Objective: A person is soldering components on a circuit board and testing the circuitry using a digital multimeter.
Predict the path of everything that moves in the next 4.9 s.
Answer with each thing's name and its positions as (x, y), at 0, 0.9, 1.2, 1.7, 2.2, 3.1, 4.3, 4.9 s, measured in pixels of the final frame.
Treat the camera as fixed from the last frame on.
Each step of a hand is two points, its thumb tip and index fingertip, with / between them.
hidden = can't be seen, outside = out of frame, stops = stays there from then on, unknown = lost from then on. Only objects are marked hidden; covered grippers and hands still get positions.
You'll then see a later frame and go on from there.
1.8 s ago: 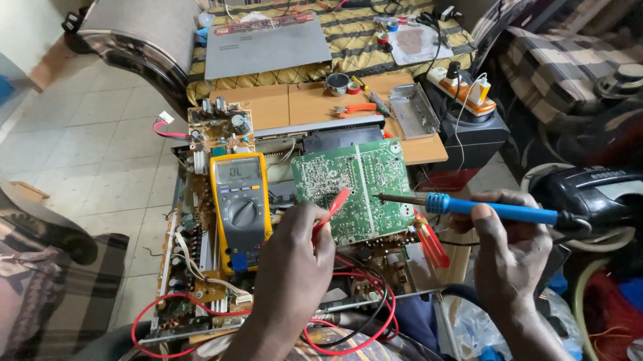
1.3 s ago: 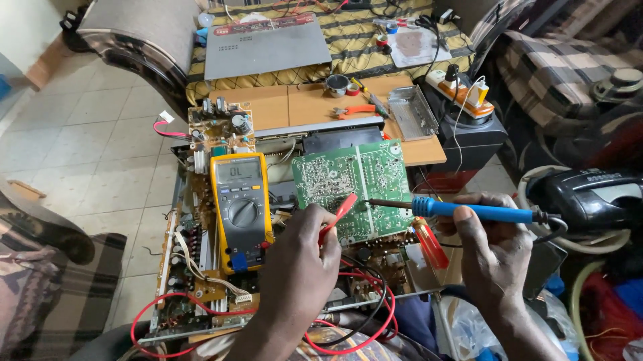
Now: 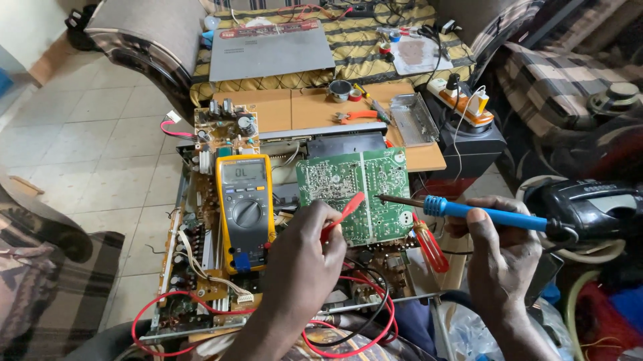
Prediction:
red toothbrush: (328, 229) (324, 226) (324, 226) (337, 239) (321, 228) (322, 229) (346, 235) (345, 230)
left hand: (337, 232)/(334, 232) (333, 226)/(331, 226) (333, 225)/(331, 227) (350, 241)/(347, 241) (330, 227)/(327, 228) (331, 228)/(328, 230) (351, 222)/(355, 227) (351, 221)/(366, 208)
right hand: (477, 209)/(475, 206) (461, 212)/(462, 208) (462, 210)/(462, 209) (484, 212)/(481, 208) (464, 211)/(465, 211) (466, 210)/(464, 211) (492, 206)/(489, 206) (492, 206)/(487, 206)

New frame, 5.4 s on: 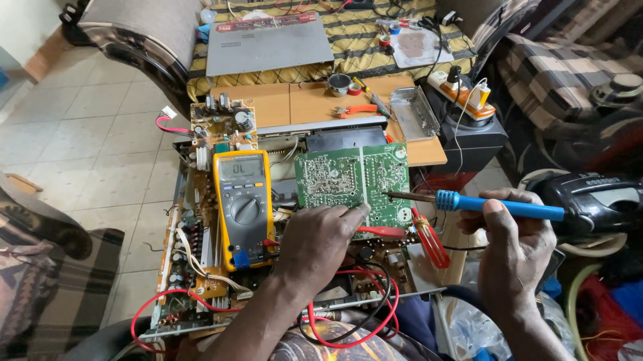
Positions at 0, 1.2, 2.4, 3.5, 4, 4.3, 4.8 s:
red toothbrush: (344, 228) (311, 209) (320, 222) (316, 228) stops
left hand: (349, 220)/(363, 208) (338, 208)/(333, 203) (334, 216)/(334, 219) (336, 218)/(325, 238) (345, 214)/(327, 239) (349, 218)/(329, 234) (338, 214)/(331, 230)

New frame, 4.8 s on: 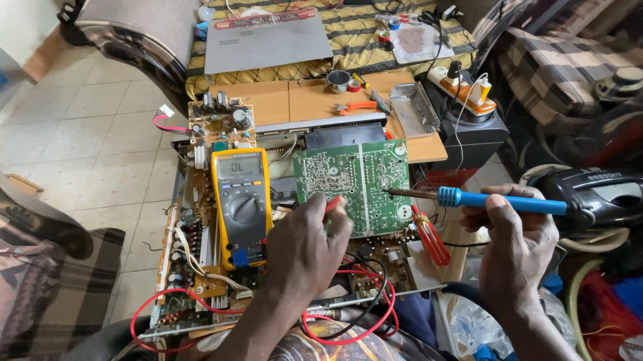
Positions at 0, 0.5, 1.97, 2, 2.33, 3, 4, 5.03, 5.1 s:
blue soldering iron: (477, 200) (477, 200) (479, 197) (479, 197) (478, 198) (479, 199) (471, 199) (483, 183) (482, 182)
red toothbrush: (310, 223) (311, 221) (326, 224) (326, 224) (329, 224) (328, 224) (299, 213) (294, 210) (293, 209)
left hand: (337, 211)/(329, 228) (339, 217)/(332, 225) (355, 216)/(365, 211) (356, 217)/(365, 212) (354, 213)/(352, 227) (350, 212)/(349, 224) (324, 199)/(327, 195) (318, 191)/(320, 189) (316, 191)/(319, 188)
right hand: (494, 198)/(489, 196) (494, 199)/(490, 196) (498, 197)/(492, 195) (498, 197)/(493, 194) (497, 196)/(490, 194) (497, 197)/(491, 194) (489, 198)/(484, 196) (501, 184)/(494, 181) (500, 184)/(493, 181)

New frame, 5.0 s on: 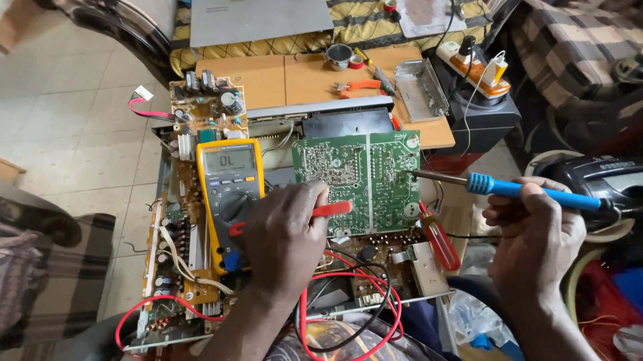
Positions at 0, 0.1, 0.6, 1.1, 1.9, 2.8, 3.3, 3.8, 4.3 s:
blue soldering iron: (507, 189) (506, 188) (513, 178) (475, 149) (424, 92) (425, 97) stops
red toothbrush: (292, 218) (291, 217) (288, 208) (290, 201) (298, 227) (301, 224) (298, 211) (329, 238) (335, 238)
left hand: (319, 195)/(322, 194) (316, 195)/(320, 193) (320, 187)/(317, 181) (318, 178)/(320, 173) (356, 227)/(333, 193) (362, 231)/(335, 192) (319, 211)/(328, 177) (354, 245)/(359, 227) (359, 237)/(368, 217)
right hand: (528, 191)/(519, 187) (527, 190)/(518, 186) (554, 183)/(532, 181) (503, 161)/(486, 159) (440, 107)/(428, 104) (437, 111)/(422, 109) (426, 103)/(417, 106) (440, 133)/(435, 140) (463, 124)/(455, 134)

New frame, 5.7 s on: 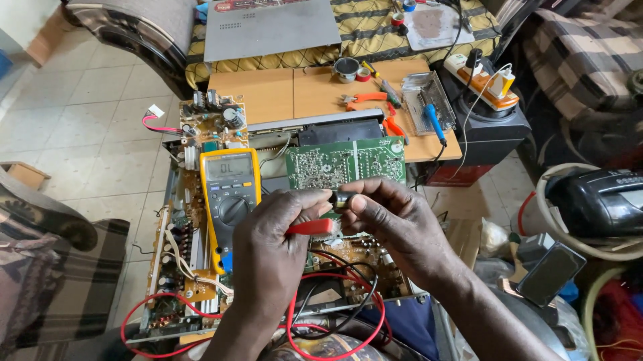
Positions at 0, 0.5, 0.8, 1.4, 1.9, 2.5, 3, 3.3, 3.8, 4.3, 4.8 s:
red toothbrush: (292, 230) (288, 227) (298, 230) (303, 233) (308, 236) (299, 219) (309, 200) (316, 193) (315, 186) (319, 186) hidden
small black cylindrical component: (340, 200) (337, 197) (326, 199) (327, 205) (330, 208) (329, 189) (341, 175) (346, 168) (336, 159) (342, 158) (373, 183)
orange-handled combination pliers: (391, 123) (391, 123) (391, 123) (391, 123) (391, 123) (391, 123) (391, 123) (391, 123) (450, 81) (408, 216) (412, 217)
left hand: (318, 217)/(329, 192) (327, 211)/(324, 181) (342, 210)/(333, 196) (323, 236)/(331, 180) (332, 226)/(336, 184) (340, 199)/(340, 175) (348, 178)/(352, 165) (352, 174)/(356, 159) (345, 164)/(347, 154) (351, 165)/(354, 144) (385, 193)/(387, 162)
right hand: (357, 203)/(340, 192) (358, 202)/(343, 200) (349, 202)/(335, 210) (350, 205)/(345, 202) (378, 182)/(372, 183) (405, 133)/(404, 140) (390, 133)/(395, 134) (395, 132)/(396, 138) (448, 90)/(438, 87) (377, 192)/(376, 189) (391, 198)/(405, 171)

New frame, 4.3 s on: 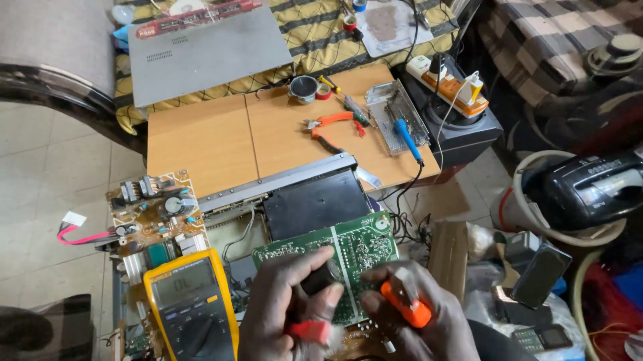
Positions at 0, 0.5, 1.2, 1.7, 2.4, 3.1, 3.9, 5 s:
small black cylindrical component: (321, 279) (366, 309) (365, 311) (363, 305) (363, 309) (362, 298) (359, 304) (362, 296)
orange-handled combination pliers: (406, 299) (414, 300) (416, 309) (417, 298) (419, 307) (415, 296) (414, 303) (414, 297)
left hand: (335, 289)/(334, 254) (382, 318)/(378, 279) (380, 326)/(376, 279) (377, 319)/(367, 278) (375, 324)/(367, 276) (348, 296)/(367, 293) (351, 303)/(363, 286) (374, 314)/(365, 274)
right hand: (369, 292)/(365, 278) (385, 292)/(396, 257) (387, 303)/(387, 266) (375, 299)/(388, 258) (396, 298)/(394, 264) (379, 297)/(387, 251) (382, 297)/(383, 276) (385, 297)/(389, 255)

